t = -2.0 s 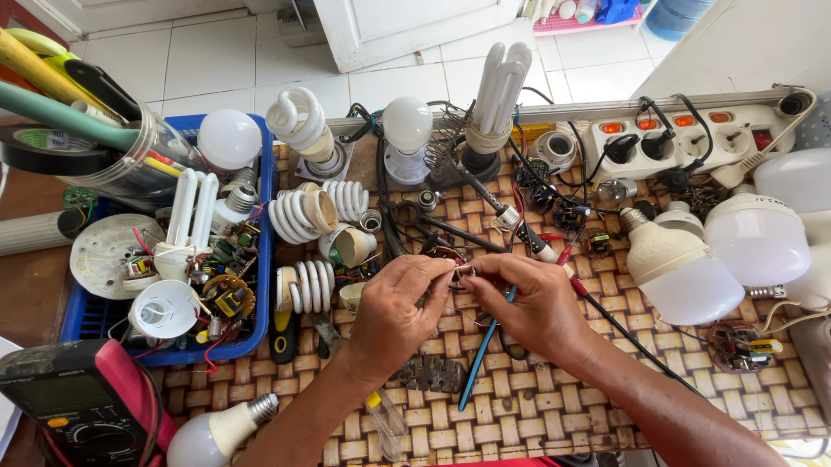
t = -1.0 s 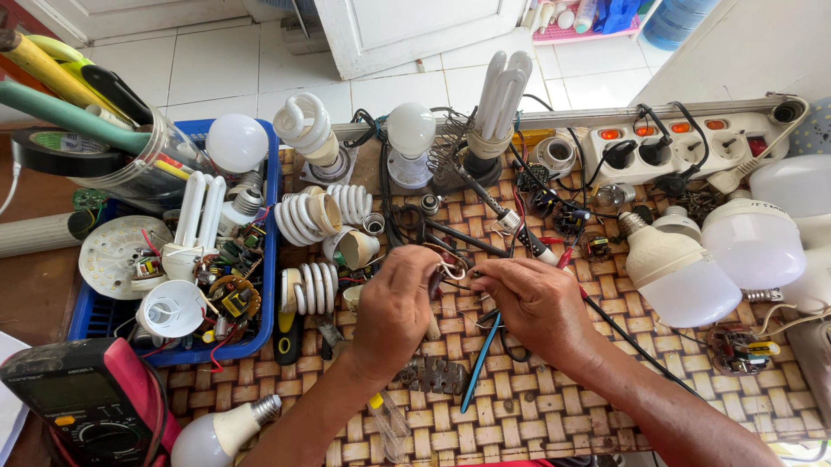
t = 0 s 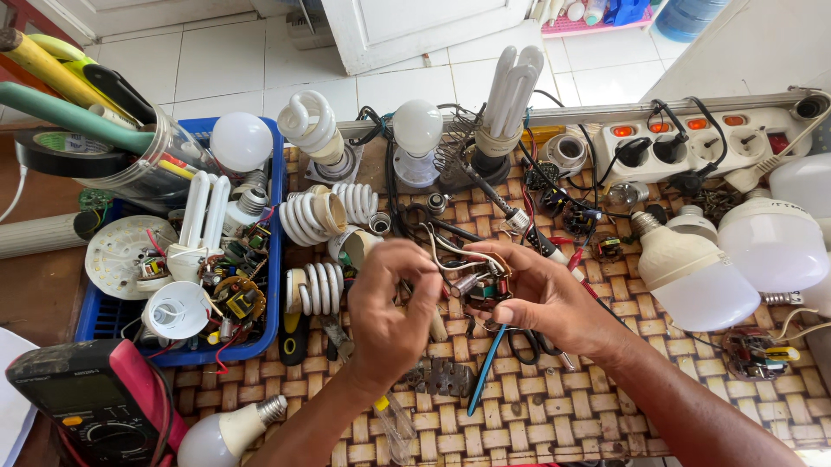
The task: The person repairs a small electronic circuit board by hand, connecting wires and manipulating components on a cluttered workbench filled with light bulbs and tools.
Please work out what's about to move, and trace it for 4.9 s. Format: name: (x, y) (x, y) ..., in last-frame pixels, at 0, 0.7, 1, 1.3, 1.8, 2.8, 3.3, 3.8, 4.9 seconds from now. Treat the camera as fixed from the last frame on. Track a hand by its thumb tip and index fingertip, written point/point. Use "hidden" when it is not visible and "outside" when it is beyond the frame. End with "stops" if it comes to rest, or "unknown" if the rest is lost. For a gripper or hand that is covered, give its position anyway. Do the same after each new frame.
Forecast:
small round green circuit board with wires: (486, 284) (487, 287) (476, 270) (479, 271) (482, 276) (482, 265) (486, 275) (490, 290) (479, 270)
left hand: (431, 271)/(429, 259) (459, 288)/(463, 267) (447, 274)/(447, 257) (450, 276)/(450, 261) (455, 281)/(452, 265) (455, 277)/(451, 255) (454, 273)/(456, 253) (473, 288)/(477, 274) (439, 262)/(458, 259)
right hand: (490, 313)/(469, 247) (523, 290)/(466, 267) (502, 313)/(472, 258) (490, 307)/(474, 237) (491, 310)/(473, 250) (492, 307)/(480, 238) (476, 317)/(488, 236) (480, 334)/(494, 250) (483, 305)/(500, 240)

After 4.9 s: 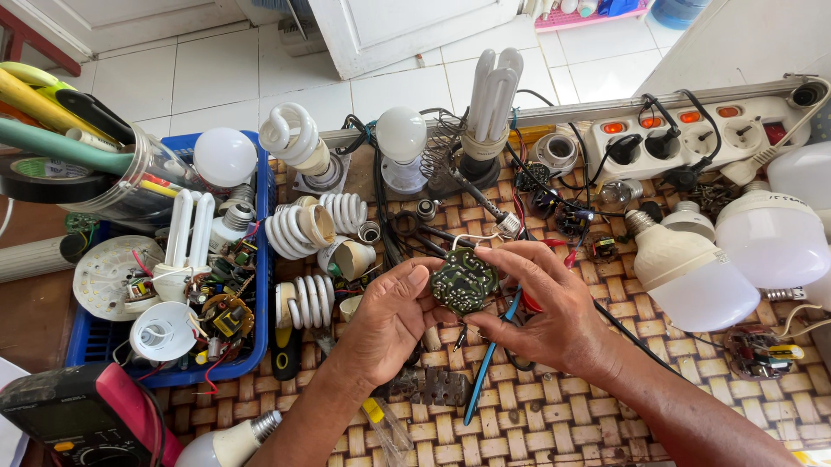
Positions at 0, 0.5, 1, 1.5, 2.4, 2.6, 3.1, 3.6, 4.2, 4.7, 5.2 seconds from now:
small round green circuit board with wires: (464, 282) (457, 278) (457, 278) (454, 275) (459, 273) (458, 276) (459, 280) (464, 291) (463, 300) stops
right hand: (469, 318)/(483, 251) (469, 311)/(478, 250) (468, 311)/(478, 252) (462, 299)/(471, 246) (471, 306)/(485, 248) (470, 309)/(483, 251) (467, 316)/(480, 256) (460, 331)/(479, 259) (457, 335)/(479, 268) stops

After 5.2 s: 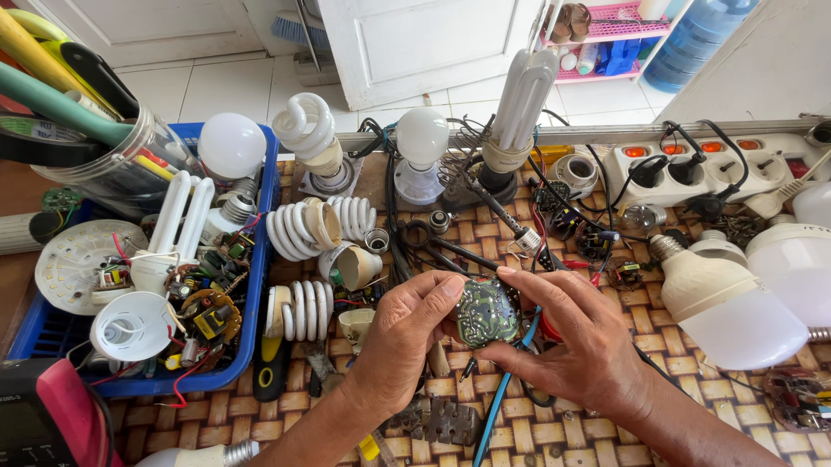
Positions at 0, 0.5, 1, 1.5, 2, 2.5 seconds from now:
small round green circuit board with wires: (487, 313) (486, 309) (486, 298) (476, 294) (459, 299) (438, 296)
left hand: (456, 283)/(474, 290) (456, 284)/(472, 289) (460, 282)/(474, 279) (446, 286)/(454, 276) (429, 290)/(436, 281) (410, 292)/(413, 279)
right hand: (479, 355)/(509, 273) (477, 351)/(504, 267) (480, 335)/(501, 258) (464, 321)/(485, 254) (455, 338)/(473, 264) (470, 288)/(471, 274)

